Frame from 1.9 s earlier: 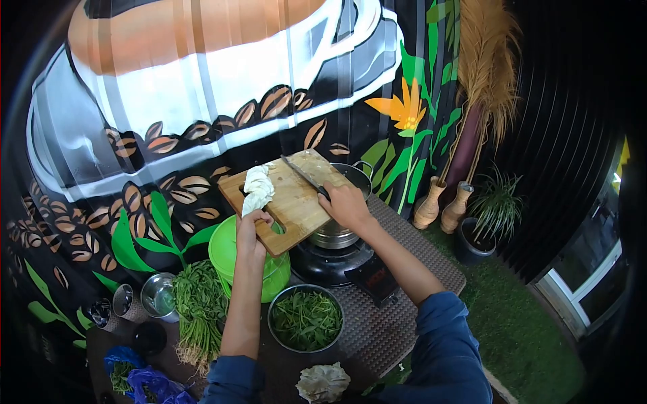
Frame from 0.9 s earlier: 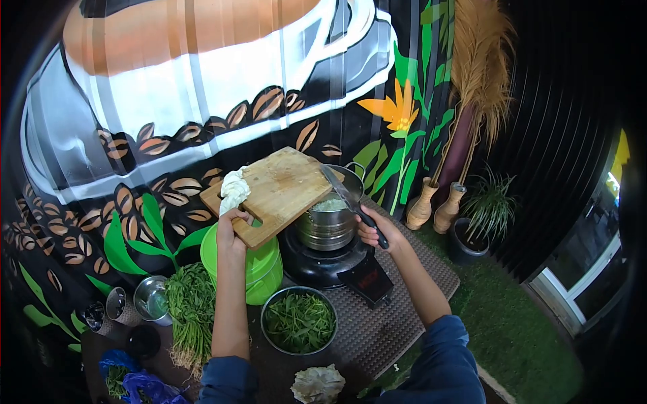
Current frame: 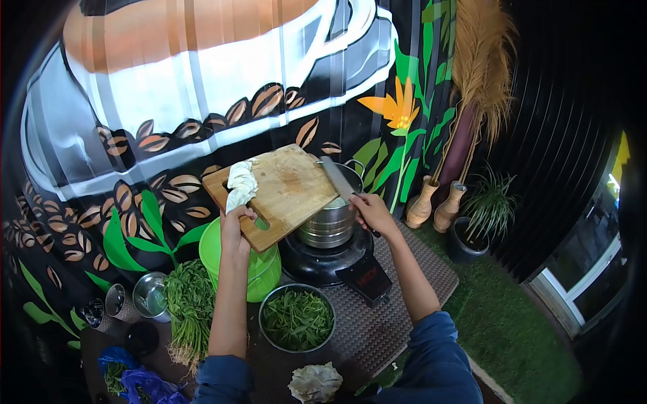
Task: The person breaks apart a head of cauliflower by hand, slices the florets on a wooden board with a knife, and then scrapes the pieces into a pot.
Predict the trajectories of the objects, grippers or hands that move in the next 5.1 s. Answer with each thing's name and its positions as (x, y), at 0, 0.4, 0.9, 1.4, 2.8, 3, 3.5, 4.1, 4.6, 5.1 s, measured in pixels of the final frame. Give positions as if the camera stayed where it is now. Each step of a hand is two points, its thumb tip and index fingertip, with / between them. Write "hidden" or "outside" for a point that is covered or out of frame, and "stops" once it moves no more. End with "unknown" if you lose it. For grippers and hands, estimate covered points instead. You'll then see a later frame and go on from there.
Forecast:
wooden cutting board: (273, 194) (270, 192) (278, 212) (263, 323) (255, 376) (259, 386) (285, 387) (280, 383) (280, 390) (280, 390)
black-handled kitchen knife: (347, 192) (338, 194) (376, 199) (353, 307) (341, 375) (343, 369) (365, 340) (332, 385) (316, 395) (312, 401)
cauliflower chunk with pale green stalk: (241, 185) (241, 180) (225, 201) (213, 300) (221, 361) (227, 366) (258, 368) (260, 361) (274, 371) (297, 386)
white cauliflower head: (315, 383) (315, 383) (315, 383) (315, 383) (315, 383) (315, 383) (350, 351) stops
left hand: (249, 210)/(241, 191) (249, 206)/(239, 186) (229, 235)/(232, 217) (213, 334)/(213, 316) (218, 385)/(222, 372) (220, 389)/(225, 378) (246, 387)/(252, 375) (254, 377)/(244, 366) (274, 380)/(266, 367) (294, 390)/(293, 383)
right hand: (351, 194)/(352, 210) (350, 198)/(353, 212) (381, 206)/(371, 215) (363, 316)/(356, 326) (315, 389)/(341, 381) (324, 382)/(349, 375) (345, 358)/(371, 347) (323, 399)/(333, 396) outside/(327, 401) outside

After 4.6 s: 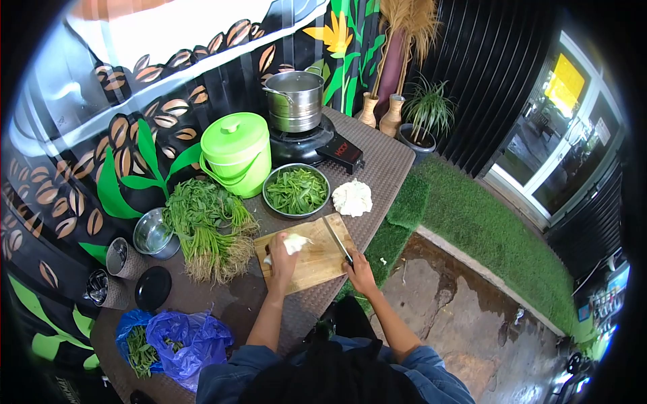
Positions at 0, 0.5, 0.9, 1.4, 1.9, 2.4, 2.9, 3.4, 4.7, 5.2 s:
black-handled kitchen knife: (340, 244) (339, 252) (329, 251) (327, 250) (323, 253) (328, 270) (349, 248) (355, 253) (327, 264) (329, 255)
cauliflower chunk with pale green stalk: (293, 243) (320, 246) (319, 246) (318, 247) (312, 248) (290, 246) (264, 255) stops
small white cauliflower piece: hidden hidden hidden (329, 244) (329, 244) (329, 244) (329, 244) (332, 248) (305, 242) (311, 250)
left hand: (297, 249)/(286, 236) (320, 246)/(316, 238) (317, 246)/(315, 237) (317, 246)/(316, 237) (316, 245)/(314, 236) (294, 243)/(289, 235) (297, 247)/(297, 238) (326, 244)/(328, 240) (302, 242)/(295, 243) (305, 241)/(298, 240)
right hand: (347, 261)/(351, 247) (341, 269)/(347, 269) (334, 268)/(341, 268) (333, 267)/(341, 264) (327, 269)/(335, 267) (338, 284)/(344, 280) (352, 264)/(357, 266) (360, 269)/(367, 272) (334, 278)/(341, 276) (333, 270)/(340, 269)

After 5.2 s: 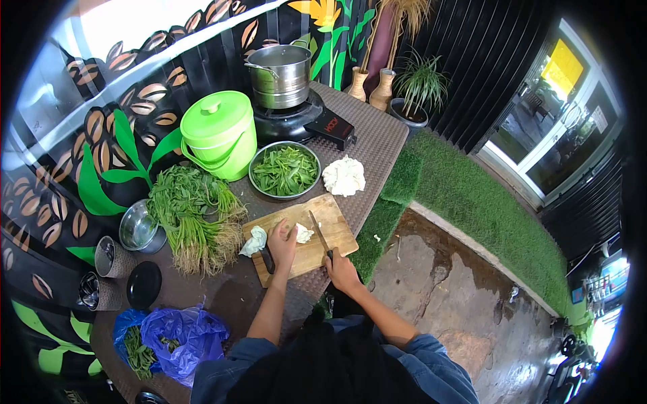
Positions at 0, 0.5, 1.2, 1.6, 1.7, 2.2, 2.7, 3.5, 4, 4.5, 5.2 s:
black-handled kitchen knife: (322, 238) (322, 236) (319, 231) (318, 234) (319, 232) (318, 229) (316, 232) (315, 233) stops
right hand: (327, 254)/(335, 253) (327, 251)/(335, 248) (323, 246)/(332, 244) (322, 250)/(330, 247) (323, 247)/(332, 245) (322, 242)/(331, 240) (318, 247)/(328, 244) (319, 247)/(328, 245) (316, 249)/(326, 247) (315, 252)/(323, 249) (315, 244)/(325, 242)

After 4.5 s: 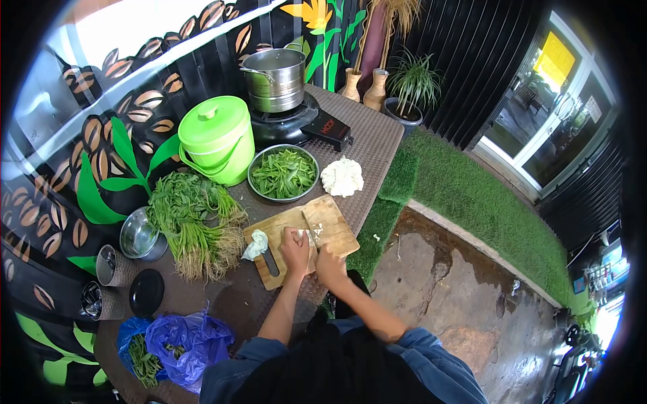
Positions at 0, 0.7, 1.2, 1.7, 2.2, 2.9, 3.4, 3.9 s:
left hand: (304, 230)/(297, 232) (305, 230)/(297, 230) (303, 230)/(297, 231) (303, 230)/(296, 230) (302, 229)/(296, 232) (301, 228)/(294, 229) (301, 231)/(293, 224) (307, 244)/(307, 234)

